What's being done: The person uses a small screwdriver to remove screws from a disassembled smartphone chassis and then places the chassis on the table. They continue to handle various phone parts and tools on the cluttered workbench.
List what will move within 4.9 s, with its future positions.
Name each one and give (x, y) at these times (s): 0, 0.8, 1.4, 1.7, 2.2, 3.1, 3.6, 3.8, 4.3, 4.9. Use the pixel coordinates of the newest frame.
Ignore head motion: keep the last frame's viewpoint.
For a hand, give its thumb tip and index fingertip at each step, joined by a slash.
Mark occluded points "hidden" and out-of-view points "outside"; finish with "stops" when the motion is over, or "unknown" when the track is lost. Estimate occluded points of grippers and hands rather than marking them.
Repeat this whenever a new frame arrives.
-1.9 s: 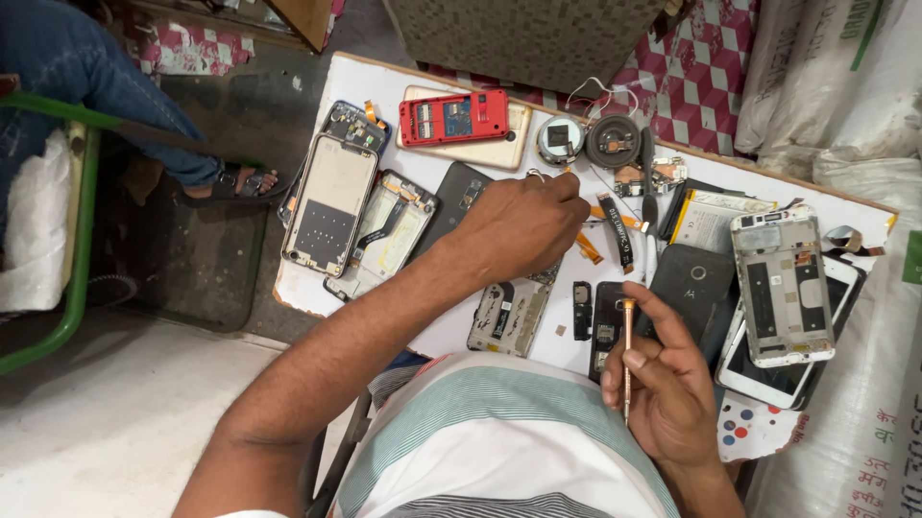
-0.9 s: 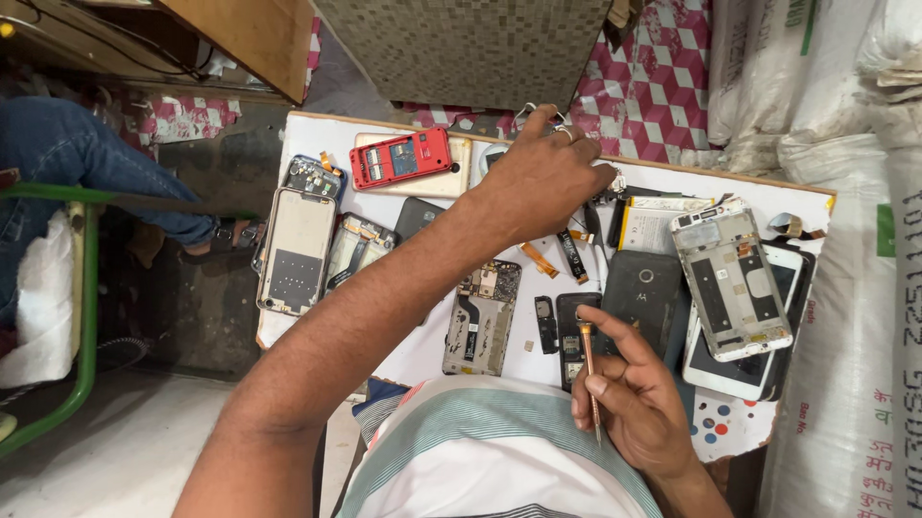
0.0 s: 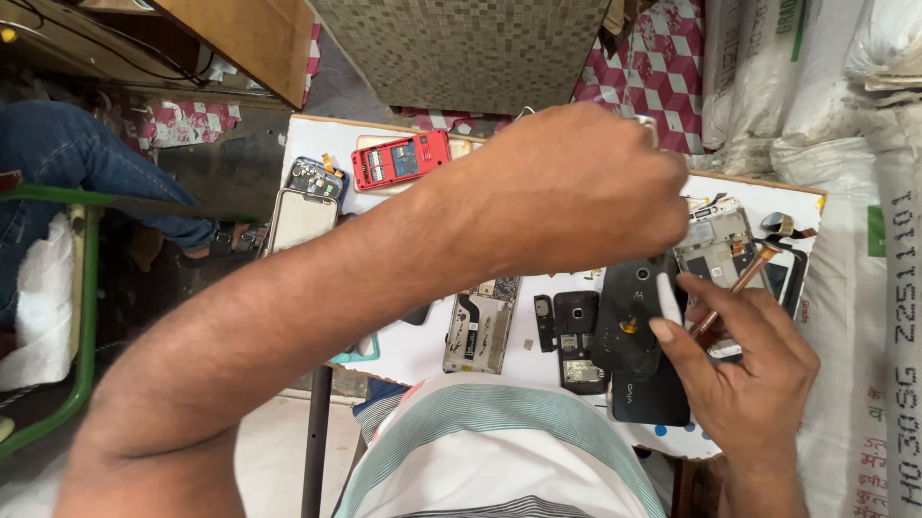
copper screwdriver: (732, 292) (824, 350) (811, 364) (827, 359) (783, 382) (814, 336) (831, 359) (735, 334) outside (626, 300)
black and white toothbrush: (666, 295) (760, 302) (727, 315) (726, 327) (727, 305) (711, 310) stops
smartphone chassis with circuit board: (483, 322) (483, 322) (483, 322) (483, 322) (492, 308) (502, 327) (501, 345) (502, 340) (463, 301) (496, 332)
left hand: (618, 223)/(604, 208) (580, 183)/(577, 186) (552, 258)/(553, 252) (543, 258)/(562, 224) (495, 347)/(468, 278) (513, 338)/(494, 268) (505, 356)/(496, 302) (506, 350)/(502, 272) (465, 285)/(433, 219) (494, 325)/(483, 254)
right hand: (665, 329)/(695, 291) (769, 355)/(784, 358) (751, 365)/(773, 361) (760, 363)/(785, 364) (728, 359)/(743, 356) (747, 355)/(763, 338) (773, 356)/(800, 343) (671, 348)/(690, 333) (908, 395)/(921, 375) (580, 334)/(594, 294)

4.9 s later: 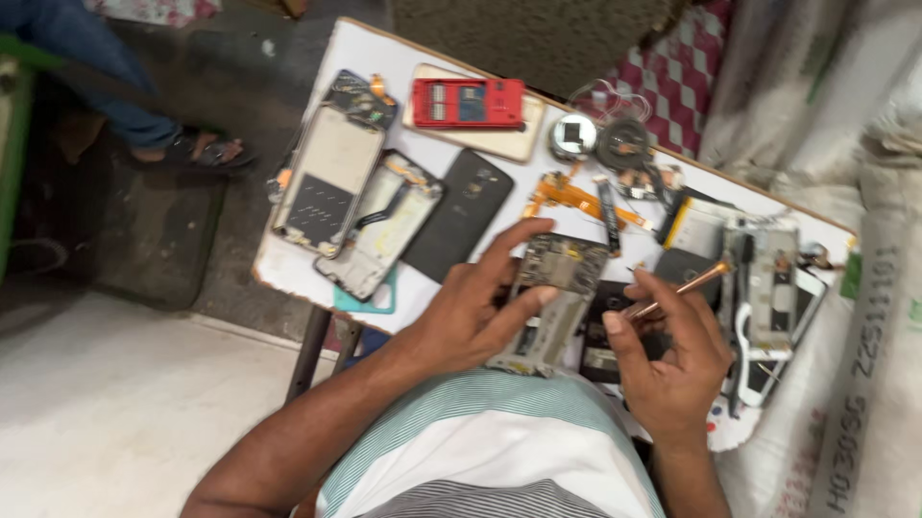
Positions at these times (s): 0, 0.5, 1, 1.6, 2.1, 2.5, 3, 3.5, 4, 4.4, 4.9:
copper screwdriver: (674, 294) (632, 270) (671, 290) (674, 342) (676, 356) (704, 328) (680, 343) (664, 315) (737, 294) (844, 343) (827, 339)
smartphone chassis with circuit board: (547, 302) (525, 322) (545, 303) (557, 314) (563, 334) (552, 319) (543, 325) (547, 325) (459, 283) (391, 259) (286, 229)
left hand: (540, 295)/(542, 219) (530, 308)/(543, 214) (530, 312)/(554, 225) (526, 317)/(554, 294) (516, 325)/(553, 313) (524, 330)/(556, 290) (526, 341)/(556, 284) (531, 342)/(561, 282) (437, 281)/(481, 212) (373, 221)/(396, 173) (264, 174)/(271, 140)
right hand: (615, 319)/(642, 282) (580, 315)/(599, 259) (585, 306)/(624, 278) (586, 323)/(615, 318) (593, 336)/(619, 338) (652, 339)/(654, 314) (632, 324)/(663, 322) (622, 309)/(647, 301) (708, 304)/(808, 272) (828, 352)/(823, 349) (864, 384)/(832, 377)

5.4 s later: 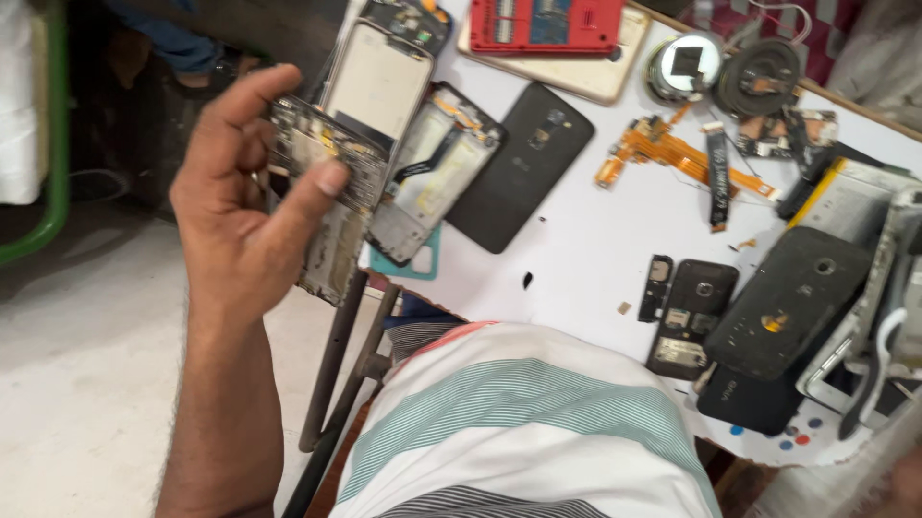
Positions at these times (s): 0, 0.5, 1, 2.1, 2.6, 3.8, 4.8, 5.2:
copper screwdriver: (919, 344) (896, 339) (830, 303) (879, 346) (819, 303) (772, 326) (719, 324) (721, 330)
smartphone chassis with circuit board: (326, 194) (605, 261) (584, 287) (542, 294) stops
black Motorola phone: (788, 305) (788, 305) (781, 308) (812, 310) (754, 301) (738, 315) (735, 317) (746, 322)
black LG phone: (521, 167) (521, 167) (521, 167) (521, 167) (521, 167) (521, 167) (511, 175) (543, 186)
left hand: (347, 163)/(295, 81) (621, 278)/(635, 212) (592, 294)/(606, 250) (503, 215)/(505, 142) (274, 122)/(202, 60) (468, 246)/(457, 196) (524, 234)/(517, 160) (533, 239)/(553, 167)
right hand: outside/(920, 387) (746, 345)/(830, 316) (679, 343)/(781, 288) (794, 370)/(839, 326) (714, 345)/(768, 323) (702, 355)/(739, 336) (656, 354)/(687, 324) (657, 354)/(689, 327)

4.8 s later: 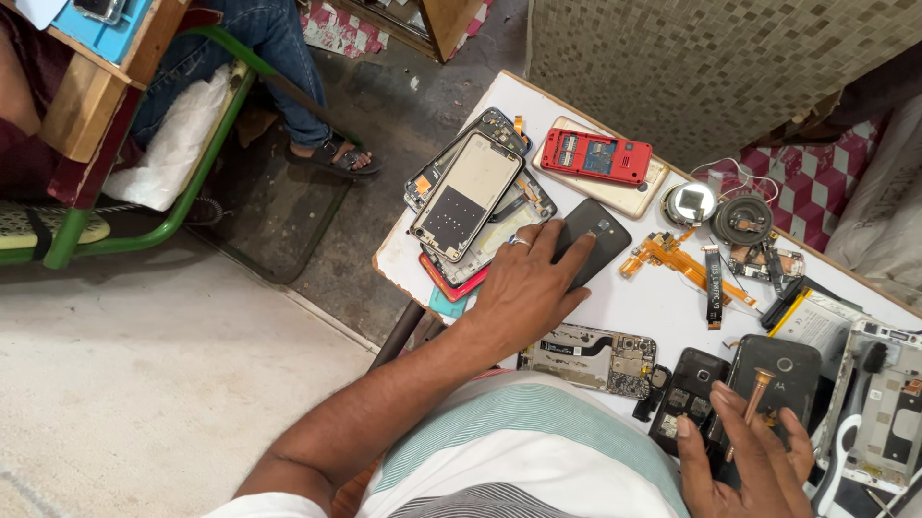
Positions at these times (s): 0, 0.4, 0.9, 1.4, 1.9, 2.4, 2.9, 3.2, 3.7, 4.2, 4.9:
copper screwdriver: (749, 410) (751, 411) (825, 426) outside outside outside outside (840, 451) (842, 430) (837, 431) (841, 415)
smartphone chassis with circuit board: (588, 358) (588, 358) (588, 358) (588, 358) (588, 358) (626, 320) (587, 301) stops
black Motorola phone: (764, 400) (772, 402) (767, 397) (787, 397) (787, 397) (787, 397) (787, 397) (787, 397) (804, 411) (812, 410) (834, 400)
black LG phone: (581, 248) (604, 259) (588, 251) (532, 223) (565, 227) (542, 235) stops
small black phone with exposed SIM slots: (687, 401) (687, 401) (687, 401) (687, 401) (687, 401) (687, 401) (678, 392) (657, 368) (654, 369) (659, 386) (655, 374)
left hand: (584, 295)/(588, 236) (591, 301)/(616, 245) (590, 266)/(608, 200) (543, 217)/(551, 171) (598, 296)/(606, 250) (625, 360)/(654, 305) (668, 446)/(715, 408) (643, 427)/(677, 391) (651, 436)/(670, 387) (679, 412)/(709, 366) (648, 409)/(704, 330)
right hand: (689, 432)/(720, 406) (690, 427)/(721, 403) (756, 434)/(787, 420) (883, 516)/(912, 510) (862, 517)/(894, 510) (819, 508)/(863, 503) outside (751, 458)/(815, 441) (770, 441)/(816, 413) (766, 434)/(811, 410) (756, 427)/(813, 403)

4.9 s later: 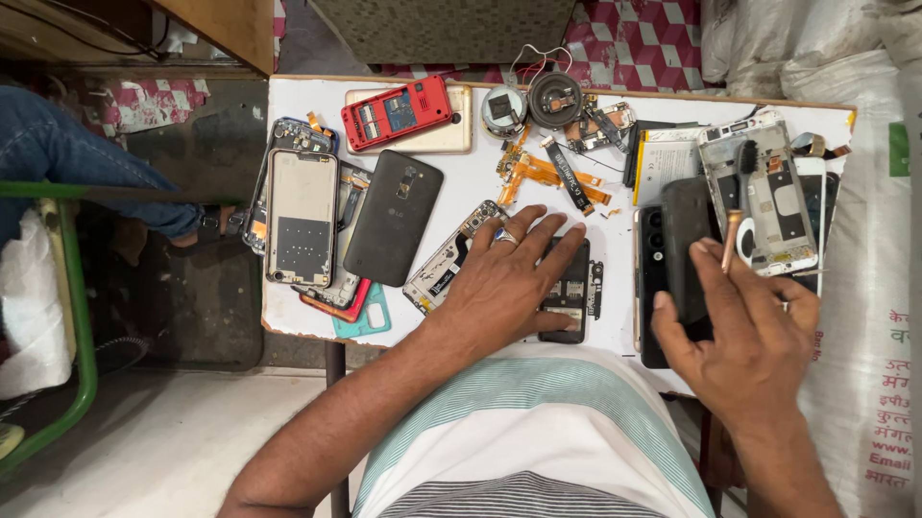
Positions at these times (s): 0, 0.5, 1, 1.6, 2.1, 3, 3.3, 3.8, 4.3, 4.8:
copper screwdriver: (728, 248) (712, 258) (707, 281) (787, 271) (775, 256) (787, 260) (775, 263) (772, 265) (731, 270) (756, 271)
black Motorola phone: (691, 248) (667, 252) (646, 261) stops
small black phone with exposed SIM slots: (565, 291) (535, 291) (382, 266) (730, 253) (691, 260) (683, 267) stops
small black plastic cover piece: (577, 302) (577, 302) (577, 302) (565, 302) (556, 302) hidden hidden hidden hidden hidden
narrow black speaker module: (595, 289) (595, 289) (595, 289) (595, 289) (595, 289) (588, 313) hidden hidden hidden hidden
orange flex cable: (532, 168) (532, 168) (532, 168) (532, 168) (532, 168) (532, 168) (532, 168) (580, 204) (585, 186) (589, 170)
black ribbon cable with white lettering: (568, 176) (568, 176) (568, 176) (568, 176) (568, 176) (568, 176) (568, 176) (568, 176) (599, 193) (608, 165)
left hand: (568, 328)/(578, 232) (546, 306)/(553, 251) (375, 227)/(356, 189) (522, 295)/(562, 256) (526, 297)/(530, 291) (570, 309)/(571, 302) (574, 167)/(578, 158) (537, 198)/(552, 179) (572, 208)/(574, 184) (410, 247)/(395, 217)
right hand: (666, 295)/(698, 249) (654, 300)/(686, 261) (657, 307)/(674, 285) (731, 292)/(761, 264) (716, 287)/(751, 272) (727, 291)/(757, 273) (722, 299)/(751, 276) (716, 297)/(746, 275) (684, 305)/(711, 283) (708, 310)/(730, 293)

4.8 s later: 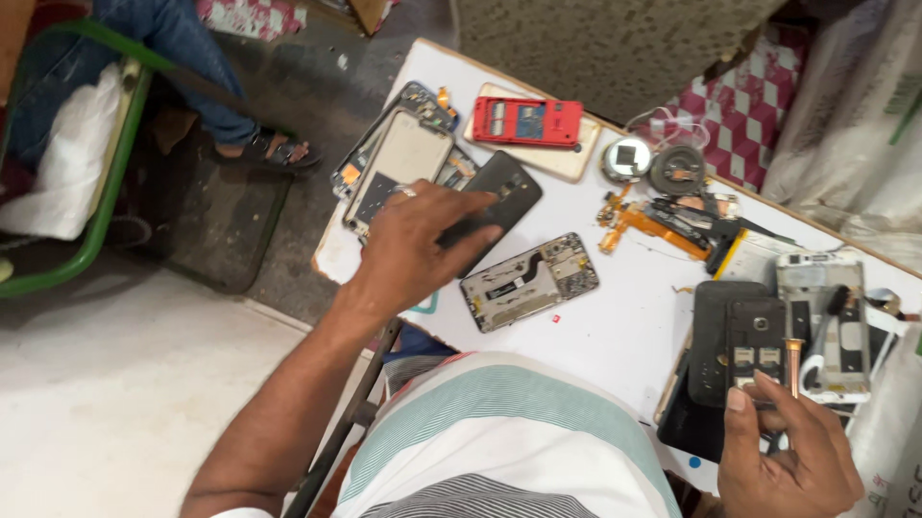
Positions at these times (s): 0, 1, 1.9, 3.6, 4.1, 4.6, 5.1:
copper screwdriver: (792, 374) (688, 347) (710, 359) hidden hidden hidden hidden
smartphone chassis with circuit board: (529, 282) (394, 193) (630, 324) (617, 281) stops
left hand: (499, 239)/(494, 205) (406, 236)/(378, 147) (575, 348)/(590, 284) (547, 243)/(531, 201) unknown
right hand: (735, 394)/(759, 385) (646, 380)/(665, 366) (673, 337)/(671, 328) unknown

